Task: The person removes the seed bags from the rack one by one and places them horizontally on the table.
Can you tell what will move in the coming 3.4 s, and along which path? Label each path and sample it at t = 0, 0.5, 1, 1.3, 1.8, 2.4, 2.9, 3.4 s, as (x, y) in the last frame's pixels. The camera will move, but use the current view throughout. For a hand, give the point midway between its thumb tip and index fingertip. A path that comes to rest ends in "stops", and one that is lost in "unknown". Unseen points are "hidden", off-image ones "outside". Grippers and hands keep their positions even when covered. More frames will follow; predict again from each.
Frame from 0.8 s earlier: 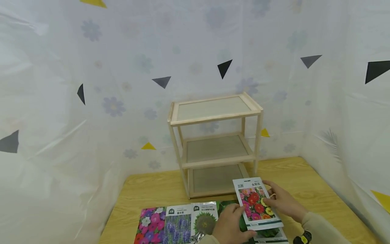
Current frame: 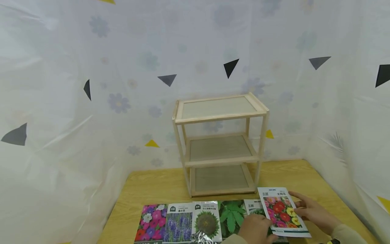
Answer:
seed packet with red and yellow flowers: (283, 211) (290, 214) (293, 217) (294, 218) (297, 220) stops
left hand: (278, 232) (285, 236) (287, 239) (289, 239) outside outside stops
right hand: (293, 200) (301, 203) (304, 209) (306, 211) (301, 213) (299, 216) stops

